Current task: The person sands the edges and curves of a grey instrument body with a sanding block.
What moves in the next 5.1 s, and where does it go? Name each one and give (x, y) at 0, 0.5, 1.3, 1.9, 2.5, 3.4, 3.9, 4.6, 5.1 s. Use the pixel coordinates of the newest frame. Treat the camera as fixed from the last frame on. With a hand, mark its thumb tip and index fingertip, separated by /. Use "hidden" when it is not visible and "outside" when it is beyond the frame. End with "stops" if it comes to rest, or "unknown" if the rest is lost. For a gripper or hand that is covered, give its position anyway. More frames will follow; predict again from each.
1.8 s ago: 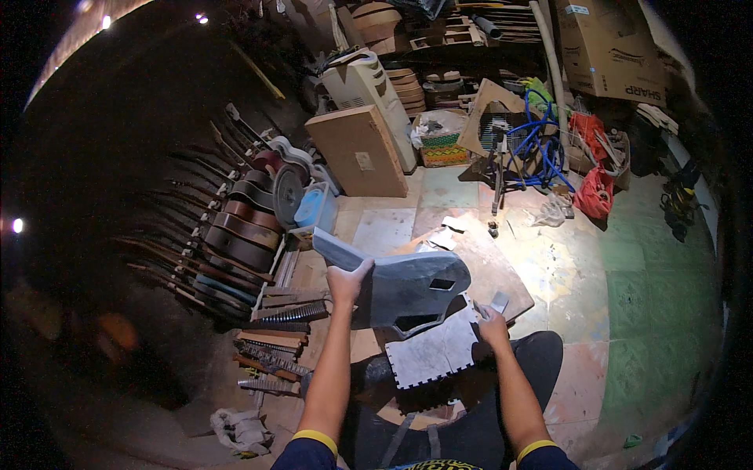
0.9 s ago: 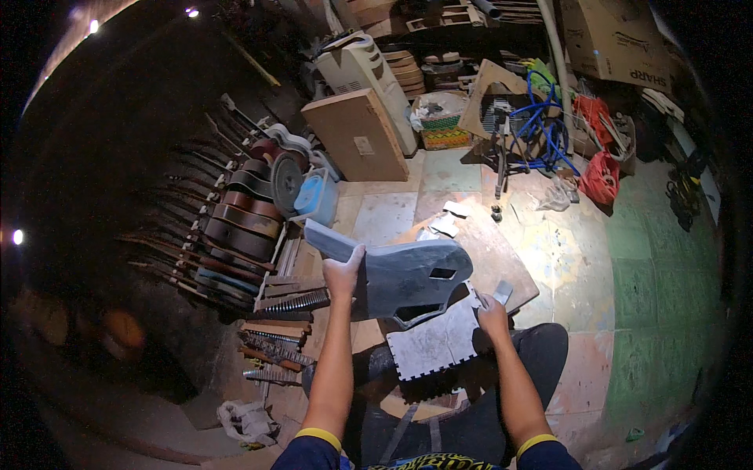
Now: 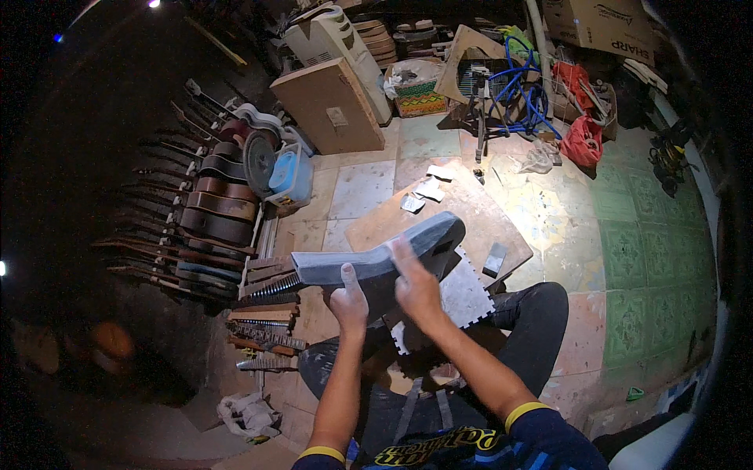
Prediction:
grey guitar body: (379, 273) (382, 276) (382, 272) (383, 270) (387, 269) (434, 271) (417, 290) (412, 309) (420, 313)
piece of sandpaper: (393, 246) (416, 232) (452, 224) (456, 224) (459, 253) hidden hidden (500, 224) (505, 245)
left hand: (345, 262)/(355, 287) (356, 260)/(350, 267) (348, 262)/(341, 270) (347, 263)/(342, 275) (342, 258)/(335, 270) (362, 303)/(374, 290) (358, 320)/(364, 307) (468, 282)/(449, 251) (476, 297)/(465, 271)
right hand: (403, 277)/(390, 246) (443, 256)/(433, 226) (451, 250)/(456, 218) (458, 248)/(461, 217) (453, 253)/(451, 243) (495, 211)/(491, 208) (493, 220)/(492, 224) (506, 244)/(497, 232) (521, 279)/(504, 249)

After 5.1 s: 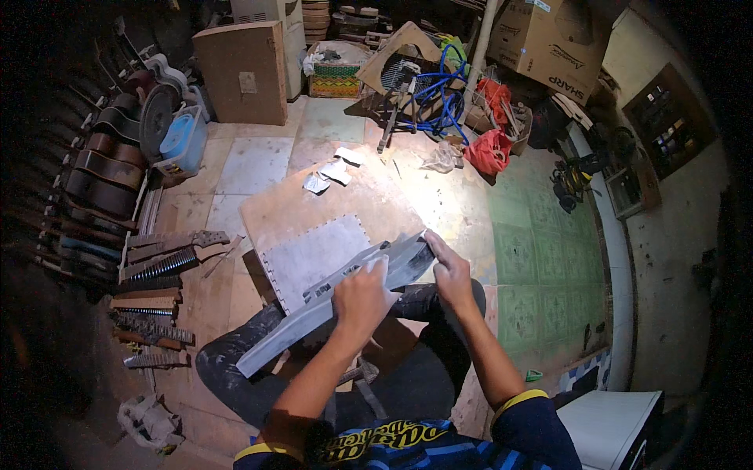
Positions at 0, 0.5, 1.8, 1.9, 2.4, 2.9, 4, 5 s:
grey guitar body: (332, 303) (331, 308) (330, 306) (330, 307) (326, 306) (324, 303) (319, 296) (315, 298)
piece of sandpaper: (425, 236) (405, 271) (408, 255) (390, 277) (396, 261) (414, 240) (416, 236) (418, 223)
left hand: (392, 287)/(382, 260) (388, 288)/(379, 263) (384, 286)/(374, 249) (380, 287)/(372, 250) (389, 284)/(367, 242) (390, 282)/(367, 241) (385, 283)/(370, 249) (387, 276)/(368, 241)
right hand: (439, 271)/(424, 240) (439, 277)/(411, 258) (422, 285)/(404, 254) (412, 306)/(391, 274) (418, 296)/(394, 262) (427, 281)/(404, 250) (429, 266)/(417, 234) (433, 261)/(418, 226)

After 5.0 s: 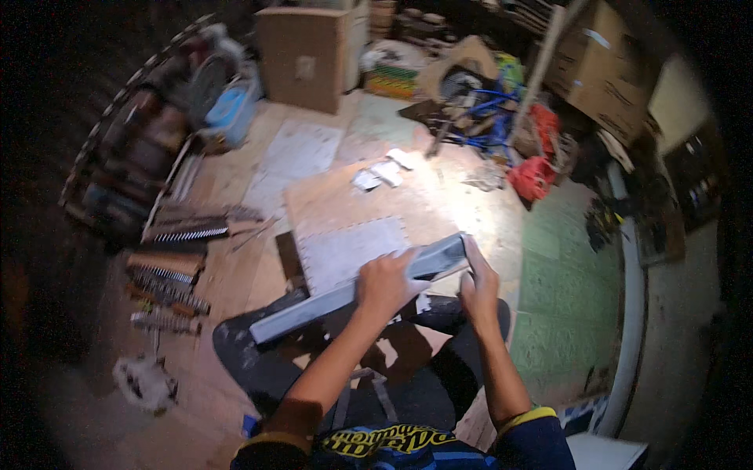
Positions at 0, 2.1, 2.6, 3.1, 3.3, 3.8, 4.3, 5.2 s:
grey guitar body: (353, 294) (358, 292) (367, 280) (376, 281) (359, 279) (364, 284) (354, 279) (354, 279)
grey sanding block: hidden hidden (451, 267) (449, 260) (430, 256) (448, 279) (434, 262) (428, 305)
piece of sandpaper: (466, 240) (454, 249) (435, 285) (429, 274) (412, 271) (410, 260) (414, 258) (421, 290)
left hand: (428, 286)/(417, 248) (419, 282)/(407, 248) (420, 280)/(412, 243) (409, 278)/(407, 268) (393, 275)/(390, 263) (393, 258)/(385, 252) (392, 247)/(383, 236) (406, 284)/(390, 242)
right hand: (473, 279)/(466, 243) (454, 289)/(451, 250) (440, 301)/(430, 291) (428, 269)/(428, 262) (414, 257)/(435, 260) (439, 293)/(441, 259) (398, 289)/(446, 235) (442, 295)/(421, 261)

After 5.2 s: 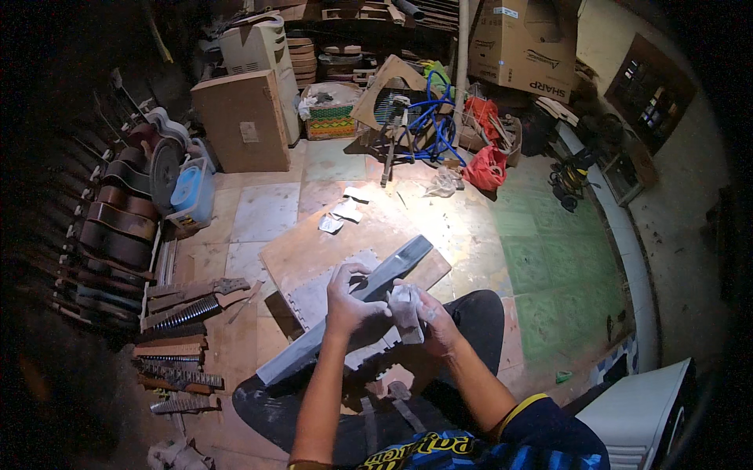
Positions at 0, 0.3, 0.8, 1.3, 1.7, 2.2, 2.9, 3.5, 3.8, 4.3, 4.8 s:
grey guitar body: (341, 315) (346, 318) (356, 327) (358, 324) (348, 325) (349, 325) (353, 331) (360, 332) (359, 331) (361, 333) (356, 327)
grey sanding block: (407, 315) (440, 287) (447, 276) (456, 260) (439, 273) (448, 262) (436, 291) (451, 269) (451, 264) (433, 300) (430, 302)
piece of sandpaper: (402, 305) (435, 284) (442, 273) (451, 259) (435, 272) (445, 262) (434, 288) (451, 266) (451, 261) (434, 298) (433, 299)
left hand: (389, 305)/(363, 272) (404, 304)/(378, 275) (412, 311)/(399, 274) (410, 312)/(401, 275) (401, 307)/(389, 271) (408, 311)/(398, 275) (412, 313)/(403, 280) (415, 314)/(412, 284) (417, 310)/(410, 279) (419, 316)/(410, 286) (414, 309)/(402, 274)
right hand: (419, 303)/(394, 280) (431, 290)/(439, 260) (435, 285)/(448, 261) (443, 264)/(456, 250) (425, 280)/(441, 256) (435, 269)/(449, 251) (432, 286)/(446, 267) (446, 279)/(453, 257) (443, 273)/(450, 254) (436, 304)/(437, 279) (431, 305)/(436, 283)

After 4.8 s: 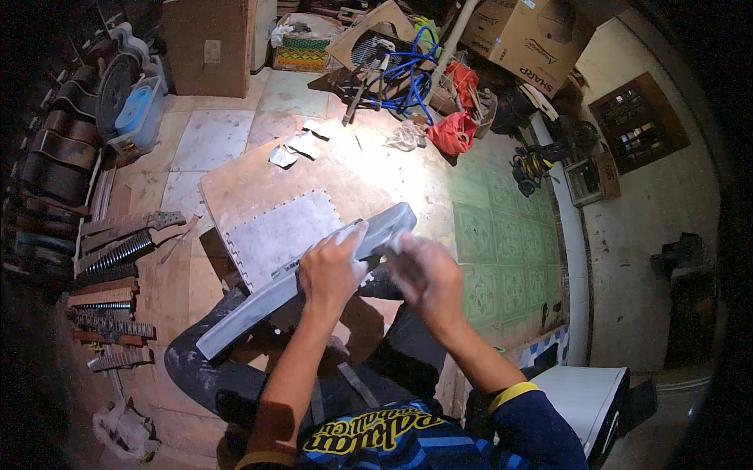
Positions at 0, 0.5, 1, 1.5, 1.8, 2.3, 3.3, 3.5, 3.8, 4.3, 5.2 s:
grey guitar body: (302, 280) (300, 279) (303, 276) (300, 278) (300, 279) (295, 266) (290, 279) (295, 279) (301, 277) (298, 281) (309, 276)
grey sanding block: (401, 262) (408, 232) (414, 215) (394, 242) (394, 232) (362, 240) (397, 219) (408, 219) (415, 224) (417, 232) (424, 213)
piece of sandpaper: (398, 257) (403, 226) (410, 209) (389, 237) (391, 227) (358, 233) (394, 213) (404, 212) (411, 219) (413, 227) (420, 209)
left hand: (370, 265)/(362, 223) (370, 260)/(360, 220) (370, 257)/(367, 221) (363, 255)/(360, 221) (351, 251)/(355, 220) (322, 235)/(332, 207) (344, 244)/(349, 217) (358, 252)/(354, 220) (365, 258)/(353, 222) (362, 258)/(351, 221) (364, 267)/(354, 228)
right hand: (394, 264)/(405, 239) (397, 241)/(411, 213) (408, 221)/(420, 196) (387, 247)/(399, 221) (388, 240)/(399, 210) (354, 246)/(363, 216) (391, 227)/(406, 199) (399, 229)/(416, 199) (405, 232)/(422, 205) (407, 243)/(420, 211) (412, 222)/(427, 203)

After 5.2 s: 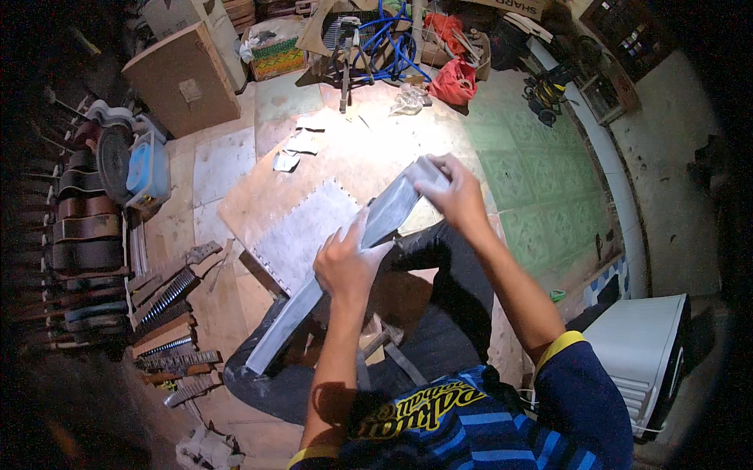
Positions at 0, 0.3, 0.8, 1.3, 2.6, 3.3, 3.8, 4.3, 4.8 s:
grey guitar body: (331, 270) (330, 270) (337, 263) (321, 272) (330, 271) (364, 252) (376, 250) (356, 259) (329, 275)
grey sanding block: (428, 179) (424, 181) (430, 176) (415, 200) (439, 183) (417, 206) (419, 205) (422, 204) (423, 213)
piece of sandpaper: (424, 175) (420, 177) (427, 172) (411, 195) (436, 177) (415, 200) (416, 198) (418, 200) (418, 209)
left hand: (384, 248)/(361, 213) (383, 249)/(360, 214) (381, 249)/(359, 216) (366, 249)/(342, 217) (370, 258)/(347, 230) (368, 223)/(393, 193) (383, 231)/(395, 195) (393, 239)/(385, 199) (395, 236)/(376, 204)
right hand: (418, 191)/(429, 167) (413, 188)/(425, 167) (422, 181)/(429, 168) (404, 208)/(416, 180) (438, 184)/(441, 163) (423, 202)/(414, 191) (424, 205)/(416, 190) (417, 211)/(420, 182) (415, 216)/(422, 187)

